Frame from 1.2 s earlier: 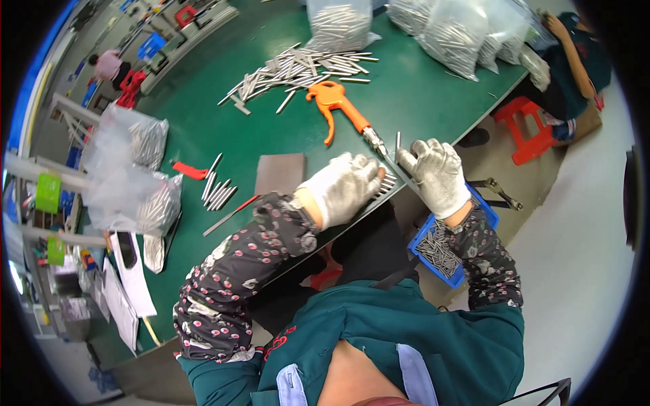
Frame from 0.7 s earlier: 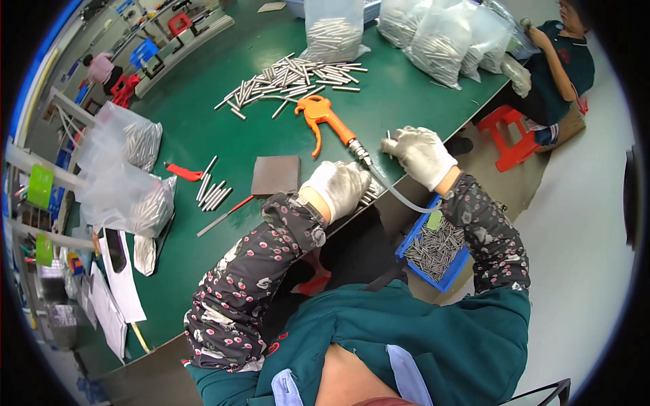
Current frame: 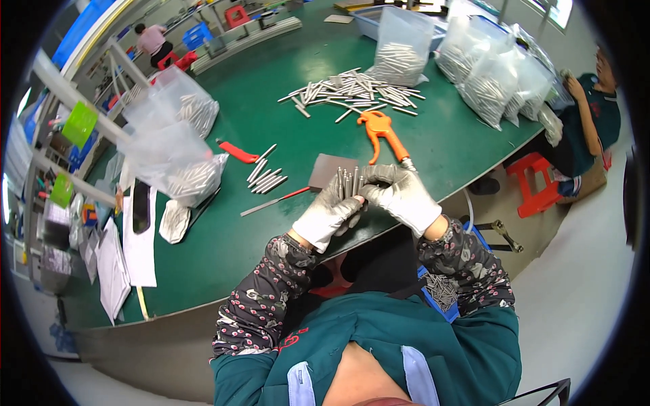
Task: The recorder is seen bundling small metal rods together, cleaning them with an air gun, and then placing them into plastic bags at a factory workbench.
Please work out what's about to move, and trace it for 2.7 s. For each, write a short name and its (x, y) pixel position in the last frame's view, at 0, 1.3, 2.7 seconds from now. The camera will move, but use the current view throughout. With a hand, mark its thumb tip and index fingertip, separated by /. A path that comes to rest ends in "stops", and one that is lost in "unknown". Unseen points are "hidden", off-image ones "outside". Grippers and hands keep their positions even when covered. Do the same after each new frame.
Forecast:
bundle of metal rods: (349, 185) (243, 192) (237, 195)
small bunch of metal rods: (265, 179) (273, 167) (277, 149)
left hand: (362, 202)/(366, 185) (253, 192)/(242, 181) (248, 192)/(239, 188)
right hand: (365, 190)/(362, 182) (282, 168)/(276, 156) (286, 149)/(285, 145)

